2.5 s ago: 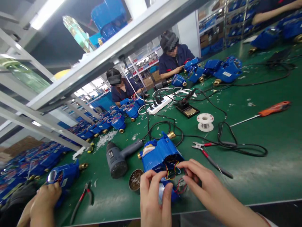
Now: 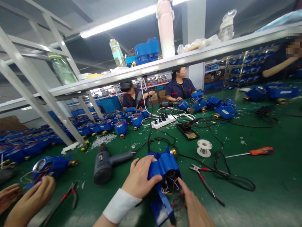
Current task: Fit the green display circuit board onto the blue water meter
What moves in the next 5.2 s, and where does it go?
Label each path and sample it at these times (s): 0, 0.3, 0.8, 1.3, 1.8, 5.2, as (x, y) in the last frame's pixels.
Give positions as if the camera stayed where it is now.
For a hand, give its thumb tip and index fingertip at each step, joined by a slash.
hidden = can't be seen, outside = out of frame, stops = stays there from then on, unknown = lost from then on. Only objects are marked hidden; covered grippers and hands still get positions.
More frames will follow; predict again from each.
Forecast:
green display circuit board in blue tray: (162, 205) (164, 207) (183, 204) (183, 191) (174, 187) hidden
white solder wire spool: (204, 148) (204, 148) (204, 148) (204, 148) (204, 148) outside
left hand: (156, 174)/(154, 158) (161, 180)/(157, 161) (167, 179)/(158, 162) (163, 172)/(158, 154) (160, 171)/(151, 150) unknown
right hand: (171, 223)/(180, 182) (176, 208)/(177, 183) (185, 194)/(190, 173) (191, 185)/(187, 162) (178, 189)/(180, 156) outside

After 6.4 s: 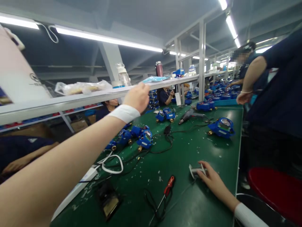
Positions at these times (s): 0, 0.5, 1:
white solder wire spool: (197, 171) (210, 170) (275, 216)
left hand: (147, 97)/(148, 90) (213, 224)/(198, 192) outside
right hand: (196, 167)/(197, 162) (210, 178)/(215, 155) unknown

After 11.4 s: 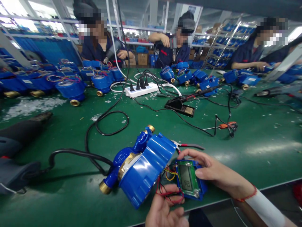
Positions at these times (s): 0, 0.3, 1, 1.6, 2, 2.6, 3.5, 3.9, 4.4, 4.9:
blue water meter: (139, 167) (139, 167) (148, 156) (147, 153) (145, 152) (149, 151) (149, 157) stops
green display circuit board in blue tray: (190, 178) (190, 178) (198, 178) (195, 161) (196, 159) (193, 162) (193, 167) (194, 168) (194, 171) (195, 173)
right hand: (199, 175)/(181, 159) (194, 168)/(183, 158) (203, 178)/(197, 162) (203, 159)/(194, 148) (204, 155)/(193, 145) (200, 155)/(190, 144) (198, 156)/(187, 149) (198, 156)/(186, 148) (197, 158)/(186, 151) (198, 161)/(186, 151)

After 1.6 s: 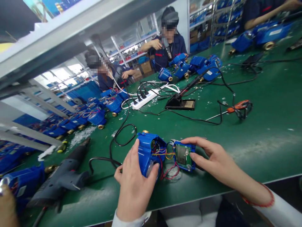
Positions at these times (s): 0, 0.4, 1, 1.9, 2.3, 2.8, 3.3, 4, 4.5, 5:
green display circuit board in blue tray: (184, 156) (182, 153) (184, 156) (185, 161) (187, 162) (186, 164) (185, 166) (185, 167) (185, 164) (187, 164)
left hand: (150, 161)/(137, 142) (147, 157)/(134, 137) (149, 161)/(136, 139) (173, 175)/(174, 175) (159, 170)/(167, 173) (163, 178)/(170, 180) (164, 183)/(174, 189) (161, 169)/(168, 171) (164, 194)/(166, 186) (172, 190)/(177, 193)
right hand: (192, 153)/(182, 144) (190, 149)/(179, 141) (189, 149)/(181, 140) (185, 150)/(181, 145) (186, 151)/(180, 145) (185, 152)/(179, 147) (187, 155)/(177, 147) (188, 158)/(177, 148) (184, 153)/(177, 144) (184, 153)/(178, 143)

